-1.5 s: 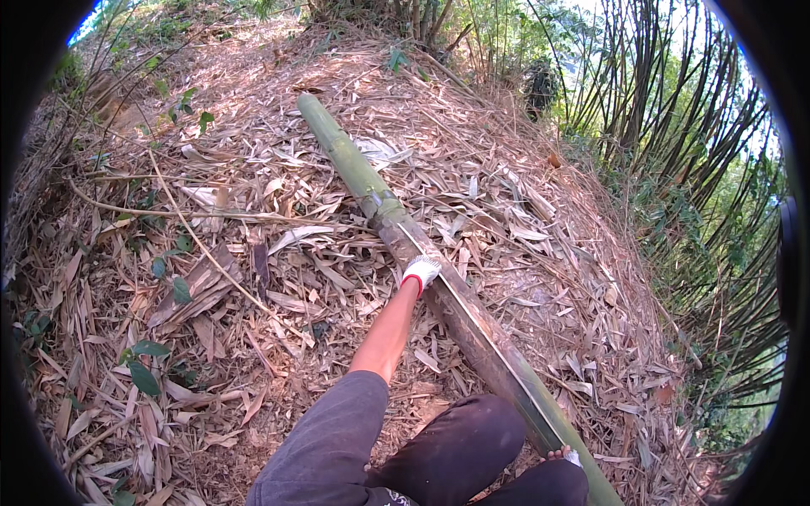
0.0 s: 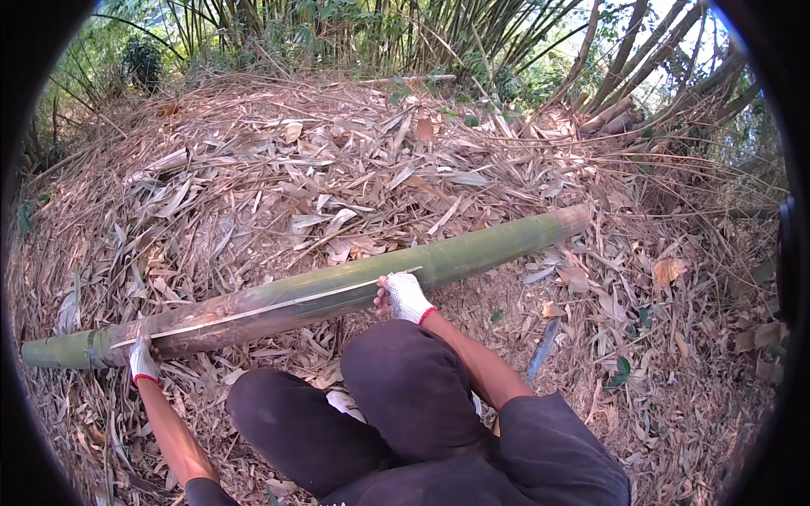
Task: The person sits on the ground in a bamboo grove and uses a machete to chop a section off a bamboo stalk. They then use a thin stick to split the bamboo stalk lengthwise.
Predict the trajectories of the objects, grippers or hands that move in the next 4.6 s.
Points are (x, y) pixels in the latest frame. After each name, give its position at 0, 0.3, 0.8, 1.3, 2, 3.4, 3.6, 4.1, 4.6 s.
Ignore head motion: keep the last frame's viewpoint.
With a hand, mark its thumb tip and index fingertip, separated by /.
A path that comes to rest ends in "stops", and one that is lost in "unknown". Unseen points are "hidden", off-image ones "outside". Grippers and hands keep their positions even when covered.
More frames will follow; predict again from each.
thin pale bamboo stick: (266, 307) (267, 308) (270, 307) (268, 308) (234, 313) (234, 309) (234, 310) (254, 309) (266, 308)
left hand: (144, 335)/(145, 343) (143, 334)/(144, 343) (140, 332)/(143, 342) (142, 334)/(144, 342) (155, 329)/(162, 334) (156, 326)/(163, 331) (156, 324)/(163, 331) (150, 333)/(155, 336) (144, 335)/(145, 342)
right hand: (380, 278)/(381, 283) (380, 278)/(379, 284) (379, 278)/(377, 284) (379, 278)/(379, 283) (399, 264)/(399, 271) (401, 259)/(400, 267) (400, 260)/(399, 268) (391, 272)/(390, 281) (382, 277)/(381, 283)

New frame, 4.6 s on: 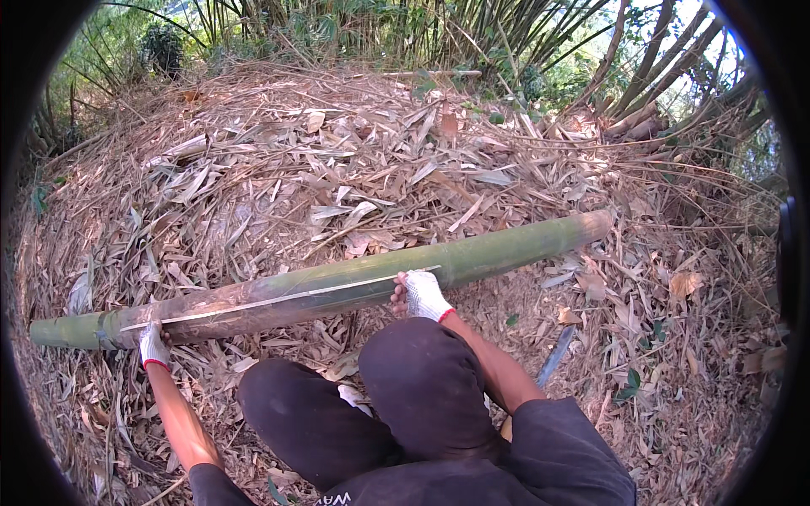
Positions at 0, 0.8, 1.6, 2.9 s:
thin pale bamboo stick: (280, 299) (247, 302) (244, 296) (232, 292)
left hand: (155, 319)/(156, 326) (167, 315)/(171, 319) (170, 309)/(174, 313) (169, 304)/(177, 312)
right hand: (400, 273)/(398, 279) (413, 264)/(417, 273) (417, 253)/(419, 263) (455, 254)/(457, 247)

